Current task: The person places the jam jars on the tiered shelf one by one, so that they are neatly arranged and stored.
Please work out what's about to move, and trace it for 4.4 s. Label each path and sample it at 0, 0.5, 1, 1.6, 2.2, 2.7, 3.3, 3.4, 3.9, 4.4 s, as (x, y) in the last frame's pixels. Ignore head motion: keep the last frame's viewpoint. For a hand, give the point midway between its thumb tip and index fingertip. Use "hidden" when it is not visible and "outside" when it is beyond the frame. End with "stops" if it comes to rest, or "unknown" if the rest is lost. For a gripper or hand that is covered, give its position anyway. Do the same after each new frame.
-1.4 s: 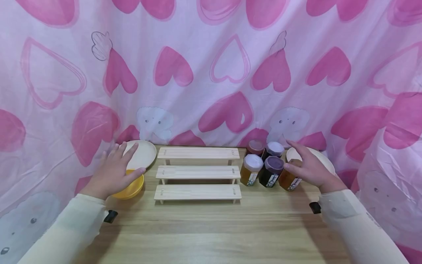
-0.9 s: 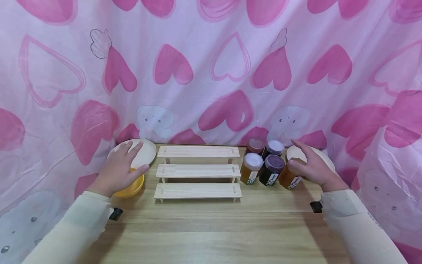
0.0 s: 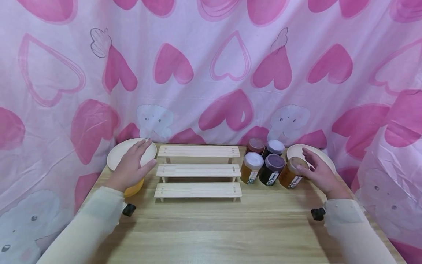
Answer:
left hand: (153, 151) (156, 148) (163, 146) (166, 148) stops
right hand: (302, 157) (301, 161) (300, 163) (299, 163) (298, 164) (297, 163) (298, 163) (298, 163) (298, 164) (298, 168)

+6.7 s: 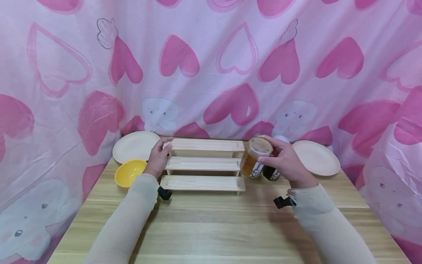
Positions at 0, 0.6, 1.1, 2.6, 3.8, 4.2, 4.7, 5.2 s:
amber jam jar with tan top: (256, 158) (234, 144) (219, 135) (183, 130) stops
right hand: (257, 148) (235, 133) (218, 124) (179, 118) (202, 120) (224, 124) (258, 129) (284, 137)

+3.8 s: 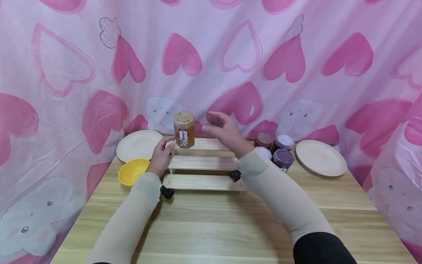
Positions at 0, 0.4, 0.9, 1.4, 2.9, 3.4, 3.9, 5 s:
dark jam jar with purple top: (280, 164) (280, 164) (280, 164) (280, 164) (279, 165) (279, 165) (280, 167) (285, 154)
right hand: (204, 119) (227, 124) (261, 129) (288, 137) (284, 156) (284, 158) (284, 159) (290, 144)

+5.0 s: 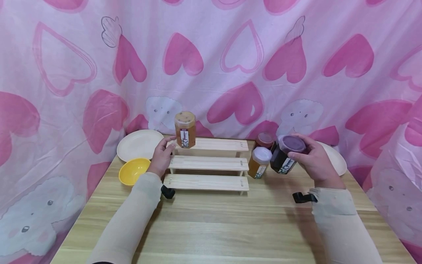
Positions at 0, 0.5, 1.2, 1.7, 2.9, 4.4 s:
dark jam jar with purple top: (287, 155) (279, 150) (249, 140) (237, 134) (232, 132) (232, 132)
right hand: (291, 145) (282, 140) (250, 128) (236, 123) (252, 112) (271, 148)

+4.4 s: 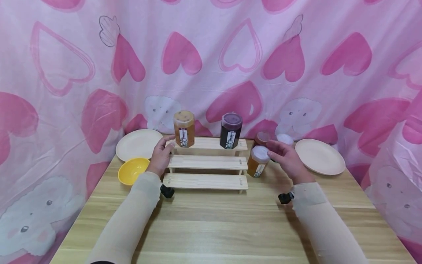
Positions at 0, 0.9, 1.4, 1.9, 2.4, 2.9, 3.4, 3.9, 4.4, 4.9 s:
orange jam jar with white top: (258, 161) (258, 161) (259, 162) (262, 163) (263, 158) (249, 156) (231, 156) (217, 157) (210, 157) (209, 155)
right hand: (269, 147) (263, 154) (262, 155) (266, 153) (266, 148) (251, 146) (232, 147) (216, 148) (208, 148) (206, 144)

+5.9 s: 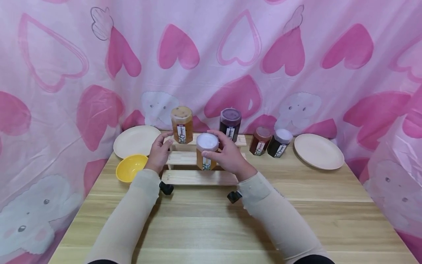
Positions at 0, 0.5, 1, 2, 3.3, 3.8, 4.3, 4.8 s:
right hand: (204, 142) (204, 142) (203, 141) (204, 138) (290, 126) (294, 130) (285, 134) (285, 136)

